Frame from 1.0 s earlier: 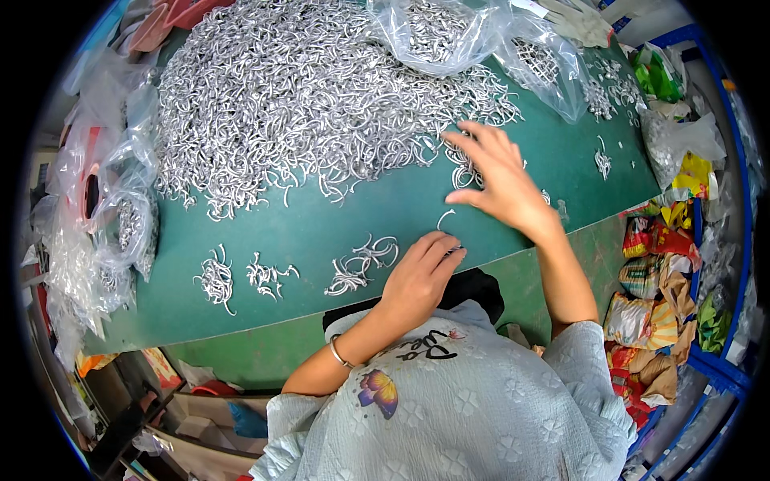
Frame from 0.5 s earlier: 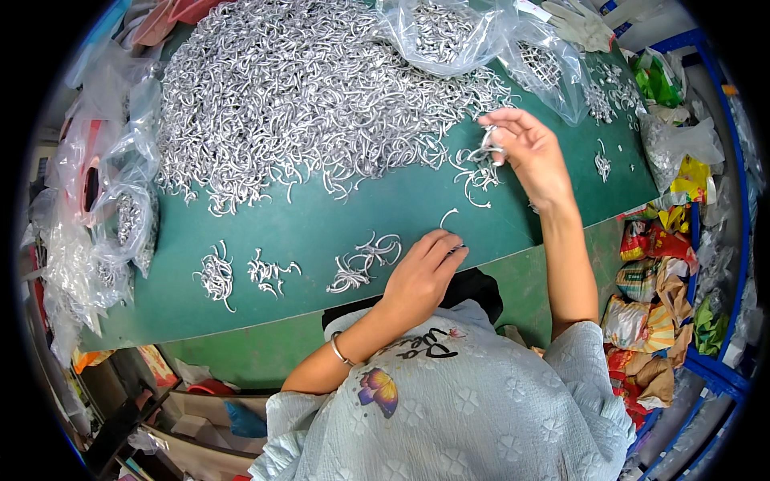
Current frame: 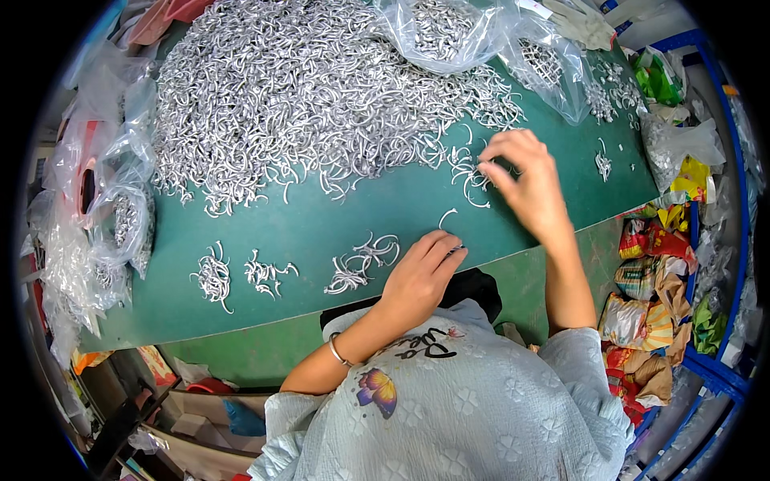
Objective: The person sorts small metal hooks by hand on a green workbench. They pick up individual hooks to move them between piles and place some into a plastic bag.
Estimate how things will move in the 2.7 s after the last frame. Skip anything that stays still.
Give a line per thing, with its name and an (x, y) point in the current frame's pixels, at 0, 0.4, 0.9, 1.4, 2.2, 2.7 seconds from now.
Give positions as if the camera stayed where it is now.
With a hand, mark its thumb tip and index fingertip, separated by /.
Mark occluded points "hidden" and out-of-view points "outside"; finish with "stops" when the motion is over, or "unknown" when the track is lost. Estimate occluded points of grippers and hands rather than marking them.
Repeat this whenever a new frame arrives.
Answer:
small bunch of metal hooks: (474, 166) (480, 166) (483, 164) (495, 165) stops
right hand: (483, 170)/(488, 157) (491, 159)/(499, 157) (484, 153)/(490, 152) (467, 211)/(469, 204) (477, 180)/(481, 173) (462, 224)/(469, 219)

